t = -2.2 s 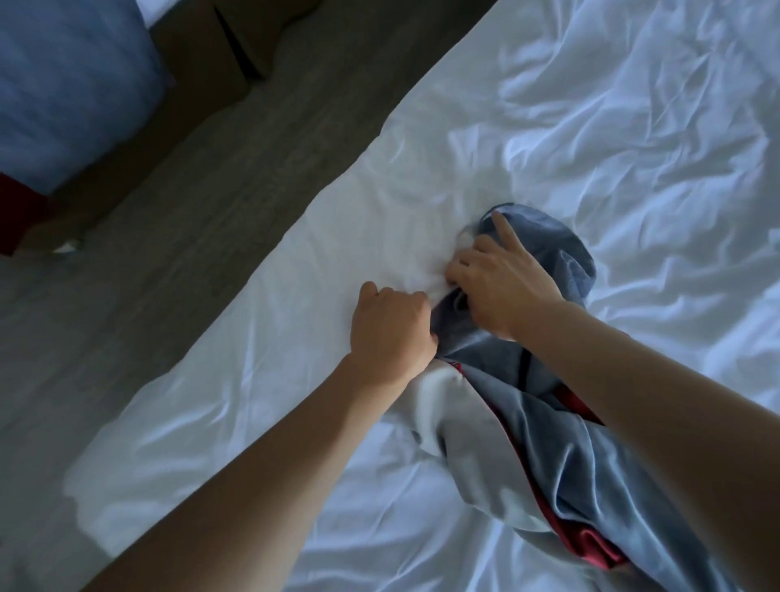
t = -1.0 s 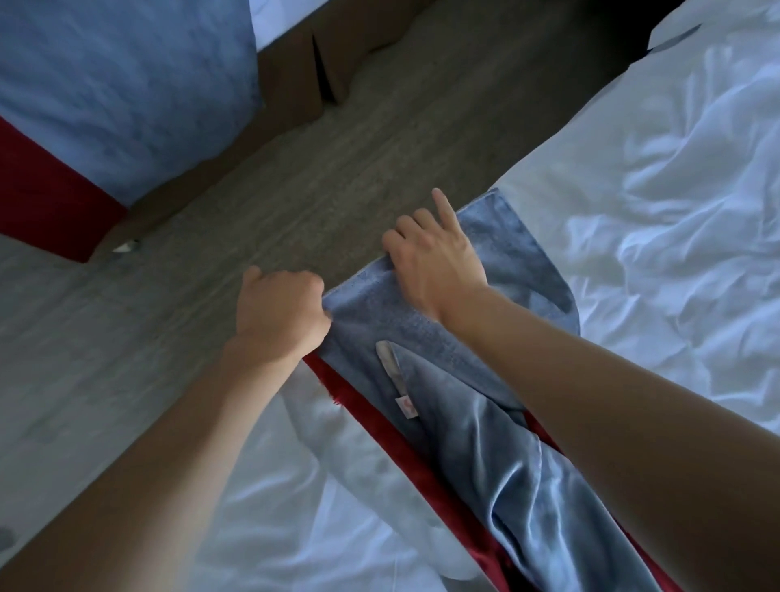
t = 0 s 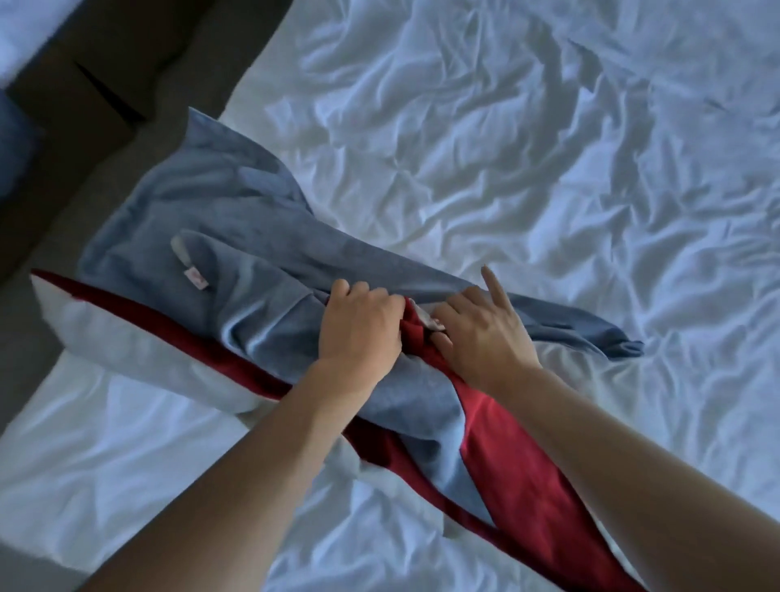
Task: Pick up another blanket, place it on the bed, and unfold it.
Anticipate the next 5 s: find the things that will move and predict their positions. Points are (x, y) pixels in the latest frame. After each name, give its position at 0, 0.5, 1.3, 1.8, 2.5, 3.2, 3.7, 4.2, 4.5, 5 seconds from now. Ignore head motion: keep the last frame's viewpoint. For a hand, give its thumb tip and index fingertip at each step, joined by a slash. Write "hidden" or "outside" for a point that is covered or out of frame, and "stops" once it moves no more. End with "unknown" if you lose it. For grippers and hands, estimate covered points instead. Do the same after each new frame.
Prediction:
blue blanket with red stripe: (402, 385) (476, 444) (537, 426) (658, 482) (699, 477) outside outside outside outside outside
left hand: (392, 315)/(396, 319) (470, 365)/(473, 370) (684, 439)/(683, 433) outside (778, 524)/(774, 526) outside outside outside outside outside
right hand: (444, 333)/(450, 327) (509, 369)/(495, 366) (757, 467)/(750, 466) outside outside outside outside outside outside outside

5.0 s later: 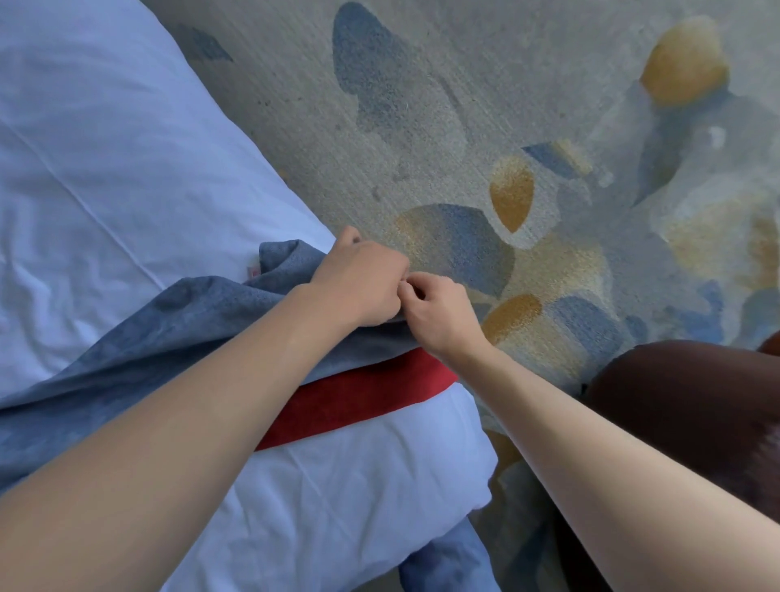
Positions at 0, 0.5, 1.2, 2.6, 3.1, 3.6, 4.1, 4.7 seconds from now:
blue blanket with red stripe: (183, 336) (180, 331) (167, 331) (216, 363) (134, 316) (125, 353) (34, 434) outside
left hand: (383, 281)/(390, 291) (380, 272)/(382, 275) (315, 250)/(311, 240) (294, 234)/(290, 216) (281, 232)/(279, 236) (328, 315)/(319, 300) (230, 299)/(218, 293) (62, 406)/(60, 424)
right hand: (398, 289)/(404, 309) (404, 283)/(402, 296) (424, 277)/(416, 262) (340, 248)/(347, 247) (352, 308)/(350, 310) (364, 302)/(360, 300) (276, 264)/(271, 256) (117, 318)/(131, 329)

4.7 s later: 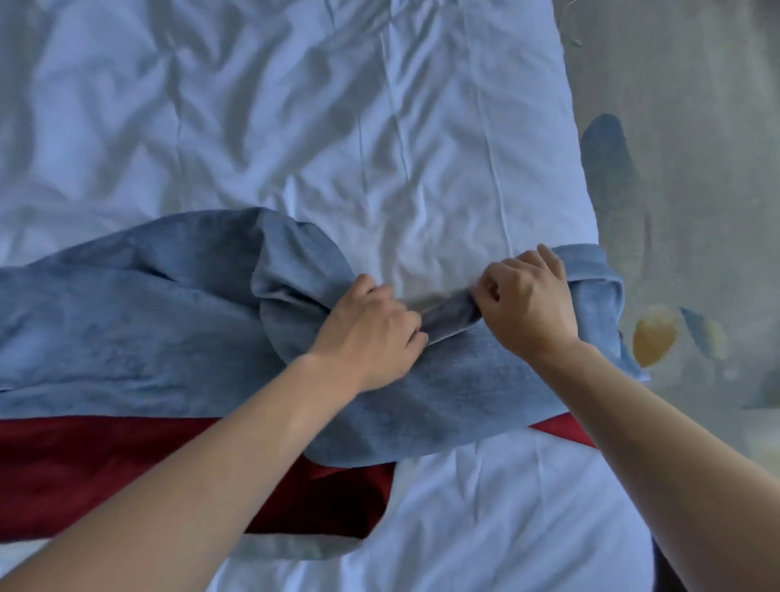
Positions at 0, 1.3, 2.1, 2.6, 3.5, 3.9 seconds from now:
blue blanket with red stripe: (207, 354) (340, 345) (231, 322) (311, 348) (295, 387) (273, 387)
left hand: (422, 326)/(401, 337) (404, 208)/(393, 208) (410, 244)/(406, 221) (490, 407)/(495, 405) (446, 468)/(460, 464) (409, 475)/(416, 473)
right hand: (488, 281)/(495, 297) (474, 193)/(474, 197) (476, 239)/(478, 226) (538, 409)/(538, 409) (582, 473)/(578, 466) (501, 475)/(499, 453)

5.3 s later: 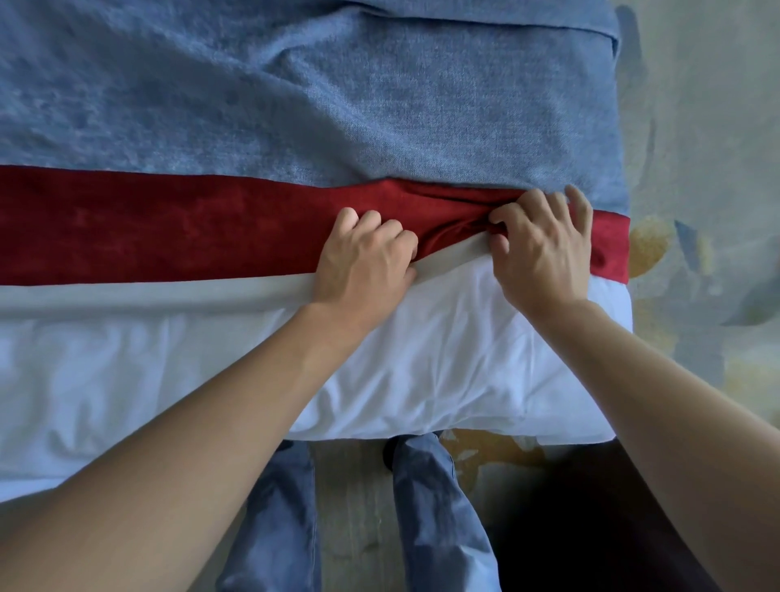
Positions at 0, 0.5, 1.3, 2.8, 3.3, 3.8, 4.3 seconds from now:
blue blanket with red stripe: (244, 128) (244, 127) (218, 135) (100, 152) (92, 173) (44, 182) (14, 195)
left hand: (403, 256)/(398, 259) (401, 275)/(400, 265) (376, 294)/(381, 297) (133, 288)/(135, 308) (104, 342)/(101, 328) (55, 328)/(59, 334) (49, 326)/(61, 303)
right hand: (505, 227)/(502, 224) (519, 263)/(516, 251) (459, 295)/(461, 303) (296, 297)/(297, 306) (169, 348)/(183, 330) (150, 335)/(150, 336) (109, 320)/(105, 326)

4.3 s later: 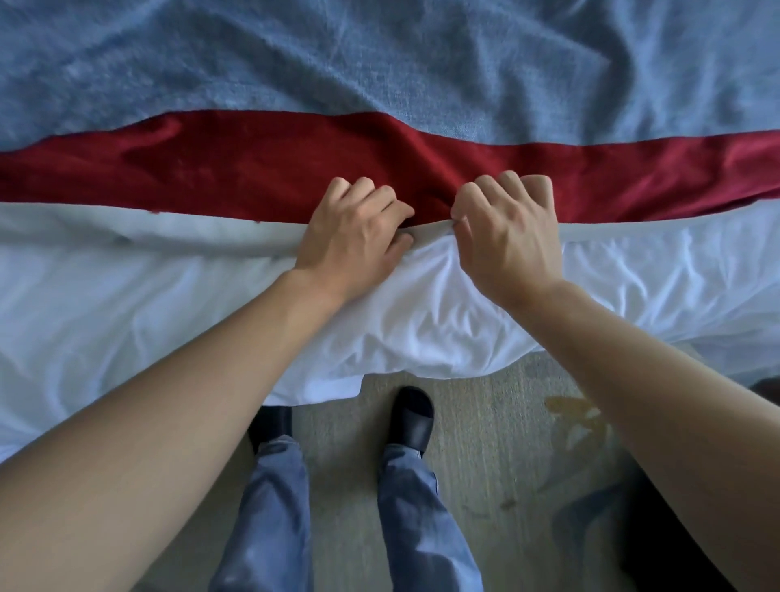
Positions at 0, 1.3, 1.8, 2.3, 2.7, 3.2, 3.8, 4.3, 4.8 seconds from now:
blue blanket with red stripe: (427, 98) (264, 96) (247, 107) (213, 129) (65, 126) outside (108, 112) (239, 110) (261, 97)
left hand: (403, 226)/(398, 211) (193, 239)/(192, 248) (177, 280)/(177, 285) (93, 311)/(91, 310) outside outside (43, 295)/(49, 295) (173, 273)/(182, 273) (190, 286)/(188, 290)
right hand: (478, 211)/(471, 218) (276, 248)/(271, 251) (255, 282)/(244, 288) (140, 314)/(139, 319) (18, 281)/(4, 294) outside (152, 285)/(144, 283) (246, 263)/(251, 253) (247, 279)/(256, 295)

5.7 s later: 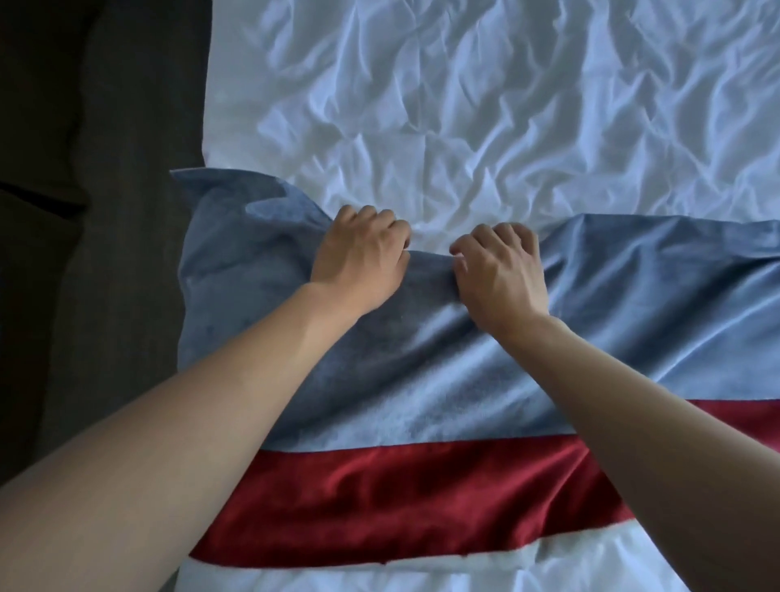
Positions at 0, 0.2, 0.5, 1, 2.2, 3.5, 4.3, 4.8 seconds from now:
blue blanket with red stripe: (512, 378) (510, 381) (514, 356) (545, 338) (545, 338) (583, 338) (593, 334) (598, 325)
left hand: (402, 247)/(396, 242) (411, 253)/(407, 247) (407, 192)/(407, 194) (461, 219)/(445, 234) (471, 211)/(464, 208) (565, 229)/(551, 234) (553, 202)/(553, 206) (583, 191)/(574, 193)
right hand: (471, 255)/(466, 256) (461, 252)/(462, 262) (473, 203)/(467, 209) (517, 219)/(523, 233) (491, 223)/(491, 225) (589, 241)/(592, 241) (618, 225)/(624, 225) (633, 205)/(631, 216)

